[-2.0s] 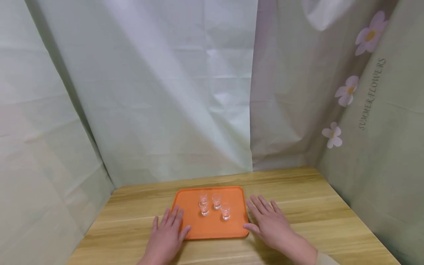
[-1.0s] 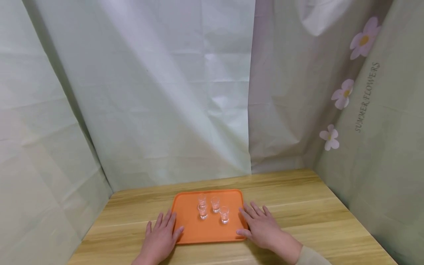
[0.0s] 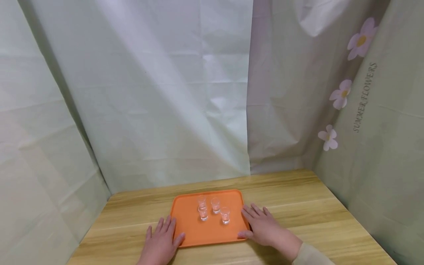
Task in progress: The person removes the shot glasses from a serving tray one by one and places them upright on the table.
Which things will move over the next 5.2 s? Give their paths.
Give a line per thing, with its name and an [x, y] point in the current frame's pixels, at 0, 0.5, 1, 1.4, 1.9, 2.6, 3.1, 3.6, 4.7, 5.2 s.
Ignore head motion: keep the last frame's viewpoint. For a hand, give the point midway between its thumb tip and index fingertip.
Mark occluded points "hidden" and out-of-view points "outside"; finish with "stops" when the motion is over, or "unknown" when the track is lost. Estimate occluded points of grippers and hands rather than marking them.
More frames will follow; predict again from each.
orange serving tray: [209, 218] [214, 218] [220, 219] stops
clear shot glass: [225, 216] [225, 216] [225, 216] [225, 216] [225, 216] [225, 216] [225, 216] [225, 216] [238, 213] [240, 212]
left hand: [173, 228] [177, 231] [183, 232] [184, 232] [183, 227] [175, 223] stops
right hand: [233, 224] [237, 222] [244, 223] [245, 222] [245, 213] [237, 210] [234, 211] [233, 215] [230, 218] [231, 218]

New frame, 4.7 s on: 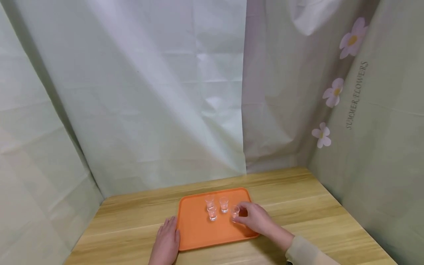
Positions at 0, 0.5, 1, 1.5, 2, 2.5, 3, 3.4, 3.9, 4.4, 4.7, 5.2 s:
clear shot glass: [235, 213] [237, 213] [251, 201] [263, 190] stops
right hand: [227, 217] [229, 217] [242, 204] [254, 193] [255, 191] [256, 192] [256, 190] [255, 184] [239, 189] [223, 200] [220, 202] [217, 206]

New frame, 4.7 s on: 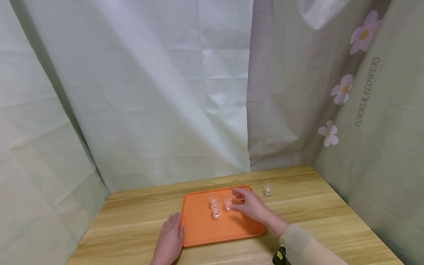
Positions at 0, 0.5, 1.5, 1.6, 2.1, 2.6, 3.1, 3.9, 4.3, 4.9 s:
clear shot glass: [228, 202] [228, 202] [229, 203] [229, 203] [234, 201] [247, 201] [264, 198] [279, 196] [283, 193] [283, 189]
right hand: [224, 200] [220, 203] [219, 206] [219, 206] [223, 203] [236, 203] [253, 202] [269, 198] [274, 194] [273, 189]

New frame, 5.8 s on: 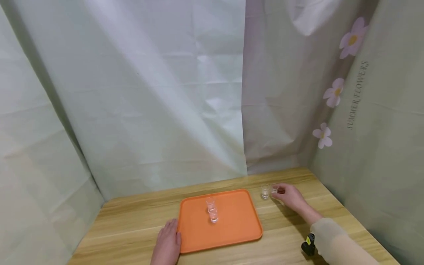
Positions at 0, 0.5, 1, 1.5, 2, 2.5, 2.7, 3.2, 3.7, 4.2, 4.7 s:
right hand: [266, 193] [266, 192] [266, 193] [270, 187] [257, 190] [233, 204] [226, 206] [216, 209] [212, 212] [210, 213] [209, 214]

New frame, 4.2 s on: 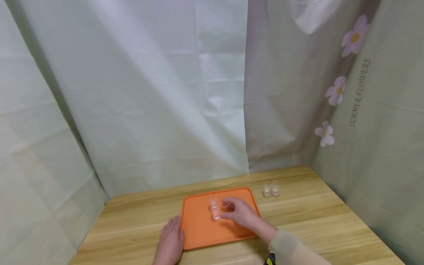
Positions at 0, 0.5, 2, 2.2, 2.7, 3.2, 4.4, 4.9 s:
clear shot glass: [216, 213] [216, 213] [216, 213] [217, 212] [228, 209] [242, 205] [271, 201] [272, 204]
right hand: [213, 210] [211, 212] [208, 215] [209, 215] [218, 212] [234, 207] [262, 202] [264, 206]

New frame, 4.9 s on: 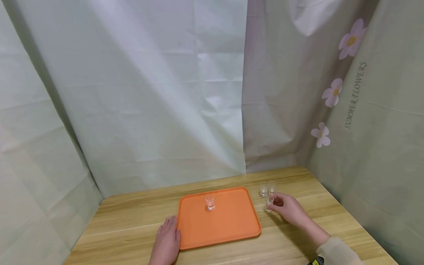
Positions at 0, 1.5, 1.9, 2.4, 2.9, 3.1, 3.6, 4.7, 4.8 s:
right hand: [261, 206] [254, 193] [238, 196] [220, 203] [213, 204] [212, 204] [207, 203] [201, 205] [201, 205]

